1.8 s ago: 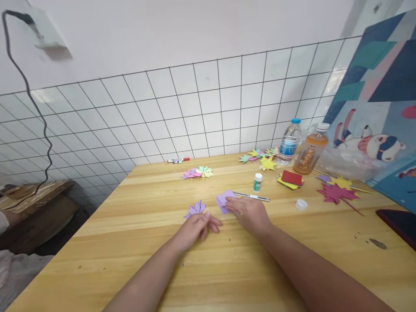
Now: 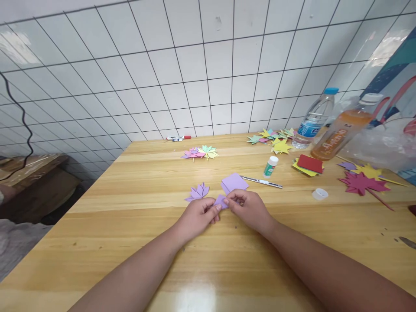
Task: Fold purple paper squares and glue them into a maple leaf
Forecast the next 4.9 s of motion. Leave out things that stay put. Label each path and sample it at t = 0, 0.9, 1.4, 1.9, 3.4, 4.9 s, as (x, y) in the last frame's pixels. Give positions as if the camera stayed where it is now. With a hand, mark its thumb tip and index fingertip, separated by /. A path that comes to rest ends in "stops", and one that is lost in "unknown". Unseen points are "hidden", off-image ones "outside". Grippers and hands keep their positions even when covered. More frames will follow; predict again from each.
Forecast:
left hand: (222, 206)/(220, 217) (222, 206)/(219, 218) (223, 207)/(220, 218) (220, 203)/(220, 213) (212, 195)/(221, 202) (213, 199)/(213, 189)

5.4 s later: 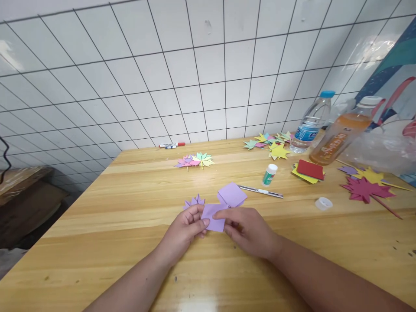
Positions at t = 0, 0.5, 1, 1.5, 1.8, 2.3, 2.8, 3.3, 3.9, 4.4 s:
purple paper square: (214, 217) (216, 217) (218, 211) (218, 212) (218, 212) (218, 213) (217, 208) (219, 212) stops
left hand: (211, 220)/(212, 213) (220, 224)/(218, 219) (220, 222)/(219, 231) (220, 221)/(221, 230) (220, 222)/(219, 230) (214, 232)/(221, 222) (220, 221)/(218, 225) (220, 223)/(219, 225) (219, 222)/(219, 225) (218, 223)/(216, 227)
right hand: (227, 227)/(214, 222) (220, 219)/(221, 221) (225, 212)/(226, 216) (225, 212)/(226, 217) (225, 211)/(227, 215) (226, 210)/(227, 216) (220, 222)/(223, 193) (219, 221)/(218, 219) (219, 217)/(227, 223) (218, 221)/(220, 218)

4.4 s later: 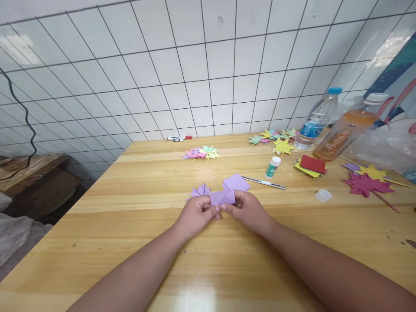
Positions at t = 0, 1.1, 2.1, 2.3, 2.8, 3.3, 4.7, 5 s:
purple paper square: (222, 198) (230, 194) (227, 203) (228, 209) (228, 212) (230, 213) (227, 211) (223, 208)
left hand: (223, 207)/(220, 211) (214, 197)/(211, 201) (220, 206)/(220, 210) (222, 208)/(220, 214) (219, 207)/(221, 212) (220, 206)/(218, 214) (218, 207)/(219, 211) (213, 203)/(213, 207)
right hand: (223, 205)/(224, 204) (231, 196)/(230, 191) (227, 207)/(223, 197) (227, 206)/(219, 203) (229, 208)/(220, 209) (231, 199)/(222, 199) (224, 205)/(224, 207) (229, 197)/(225, 200)

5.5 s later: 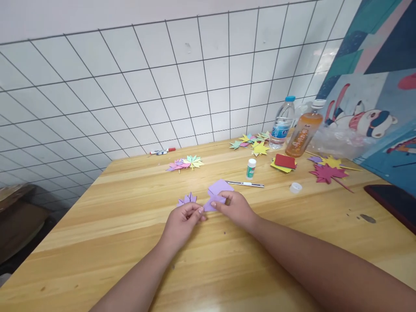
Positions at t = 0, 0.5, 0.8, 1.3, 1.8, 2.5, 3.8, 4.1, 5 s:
purple paper square: (213, 204) (213, 202) (214, 204) (212, 211) (209, 203) (207, 214) (209, 221) (210, 218) (213, 220)
left hand: (206, 209)/(205, 213) (196, 201)/(201, 206) (204, 210)/(204, 217) (209, 218)/(208, 220) (209, 213)/(205, 216) (206, 211)/(205, 212) (205, 206)/(207, 215) (208, 211)/(206, 219) (211, 215)/(210, 219)
right hand: (212, 204)/(214, 207) (215, 200)/(219, 205) (214, 201)/(220, 206) (212, 210)/(219, 213) unknown

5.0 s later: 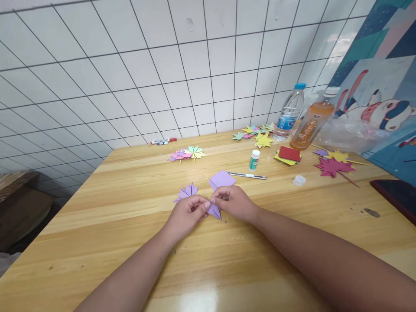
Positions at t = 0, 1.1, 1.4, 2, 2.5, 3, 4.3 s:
purple paper square: (214, 210) (207, 198) (208, 199) (208, 199) (209, 200) (206, 198) (214, 208)
left hand: (212, 204)/(211, 209) (205, 196)/(204, 200) (205, 196)/(205, 200) (205, 197)/(206, 202) (209, 205)/(207, 191) (204, 198)/(204, 205) (206, 199)/(211, 203)
right hand: (212, 201)/(212, 204) (210, 205)/(215, 210) (212, 198)/(213, 201) (213, 201)/(209, 195) (215, 199)/(219, 197) (213, 204)/(210, 192) (219, 199)/(213, 200)

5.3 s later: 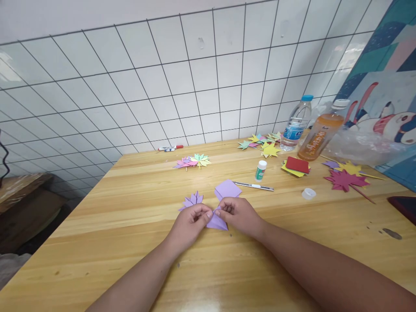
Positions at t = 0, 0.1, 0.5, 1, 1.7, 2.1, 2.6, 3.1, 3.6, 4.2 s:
purple paper square: (217, 221) (216, 218) (217, 217) (213, 211) (218, 221) (213, 210) (217, 216) (216, 219) (215, 221) (218, 219)
right hand: (217, 212)/(220, 215) (217, 211)/(221, 213) (216, 211)/(218, 213) (217, 212)/(219, 218) (218, 213)/(217, 214) (217, 215)/(213, 202) (217, 211)/(215, 210) (219, 213)/(214, 215) (220, 216)/(213, 217) (217, 212)/(219, 218)

